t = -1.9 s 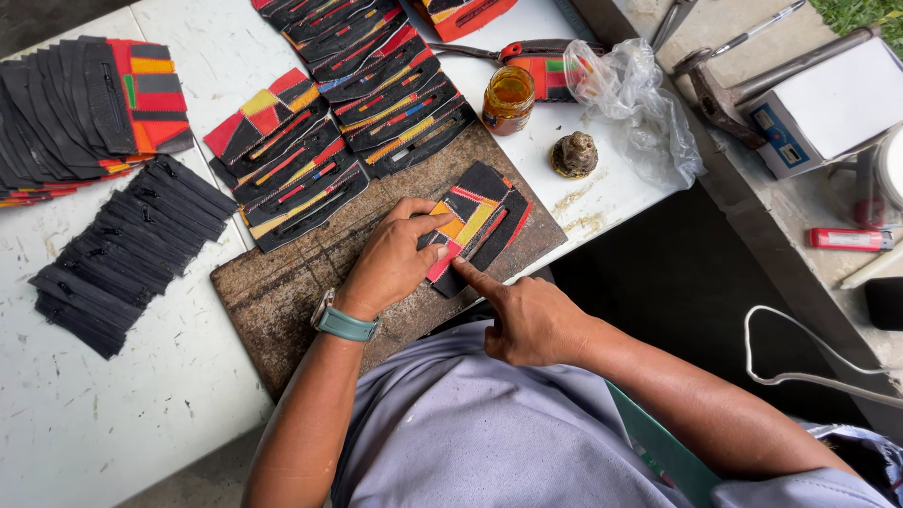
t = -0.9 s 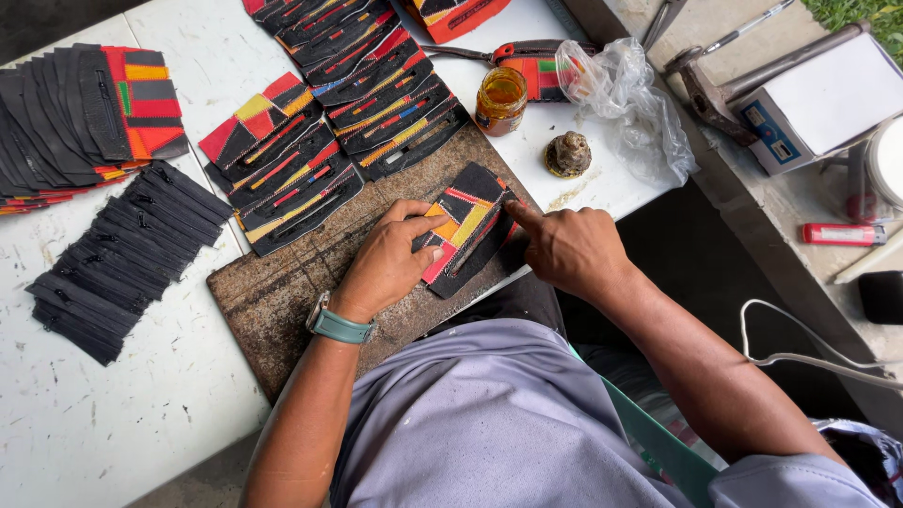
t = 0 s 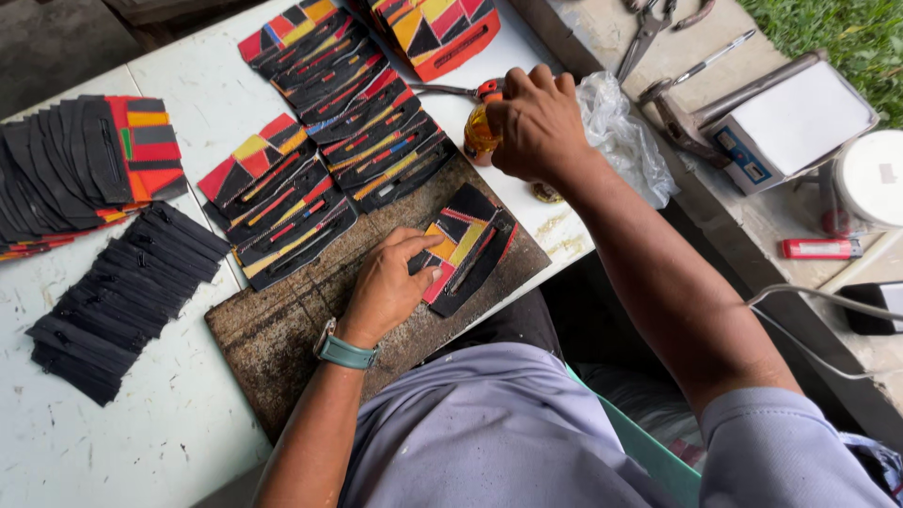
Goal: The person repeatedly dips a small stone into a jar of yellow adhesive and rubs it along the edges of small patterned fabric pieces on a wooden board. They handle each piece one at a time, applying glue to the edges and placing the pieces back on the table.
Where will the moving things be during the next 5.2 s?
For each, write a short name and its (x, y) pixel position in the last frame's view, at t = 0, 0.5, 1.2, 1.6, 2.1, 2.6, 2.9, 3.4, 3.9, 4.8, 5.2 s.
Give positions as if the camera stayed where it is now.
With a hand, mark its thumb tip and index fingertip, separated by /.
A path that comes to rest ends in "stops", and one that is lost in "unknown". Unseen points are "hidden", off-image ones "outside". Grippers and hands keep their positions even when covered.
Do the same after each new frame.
right hand: (501, 147)/(493, 129) (516, 156)/(502, 111) (524, 304)/(506, 223) (510, 330)/(491, 251) (495, 356)/(467, 287) (521, 272)/(499, 225) (488, 310)/(443, 285) (496, 312)/(464, 285) (520, 288)/(484, 260) (506, 138)/(505, 116) (504, 137)/(495, 104)

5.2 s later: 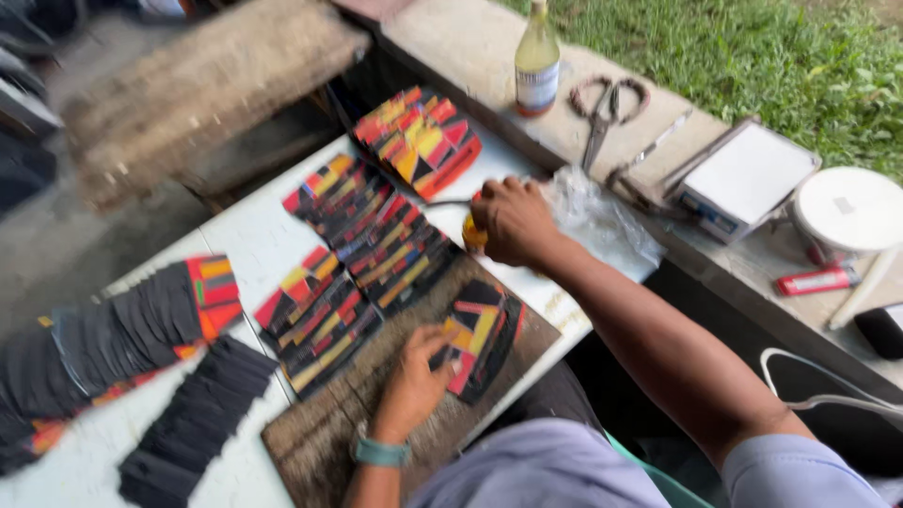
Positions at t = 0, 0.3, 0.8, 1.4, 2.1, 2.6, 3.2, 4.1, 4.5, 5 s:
patchwork fabric piece with black slotted edge: (477, 339) (468, 335) (468, 335) (466, 334) (465, 335) (439, 317) (276, 272) (271, 283) stops
left hand: (457, 361)/(453, 329) (447, 360)/(444, 328) (446, 362)/(444, 332) (446, 363)/(443, 333) (446, 363)/(443, 332) (402, 343)/(392, 312) (248, 288)/(238, 279) (411, 343)/(407, 315) (439, 364)/(442, 335) (442, 366)/(445, 336)
right hand: (485, 239)/(473, 215) (535, 374)/(494, 291) (513, 407)/(478, 333) (515, 378)/(480, 344) (525, 339)/(499, 303) (526, 332)/(504, 296) (503, 311)/(490, 280) (520, 229)/(478, 230) (535, 384)/(492, 302) (519, 402)/(479, 328)

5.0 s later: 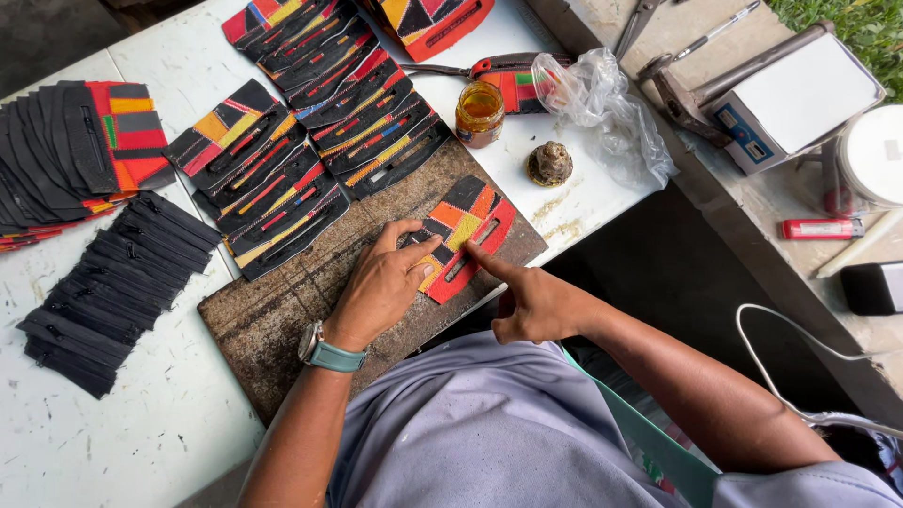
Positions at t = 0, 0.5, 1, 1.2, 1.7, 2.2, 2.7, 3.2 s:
right hand: (509, 320)/(478, 234) (496, 333)/(456, 256) (486, 318)/(443, 283) (501, 291)/(468, 245) (518, 246)/(508, 217) (514, 135)/(499, 103) (504, 131)/(484, 95) (537, 250)/(500, 226)

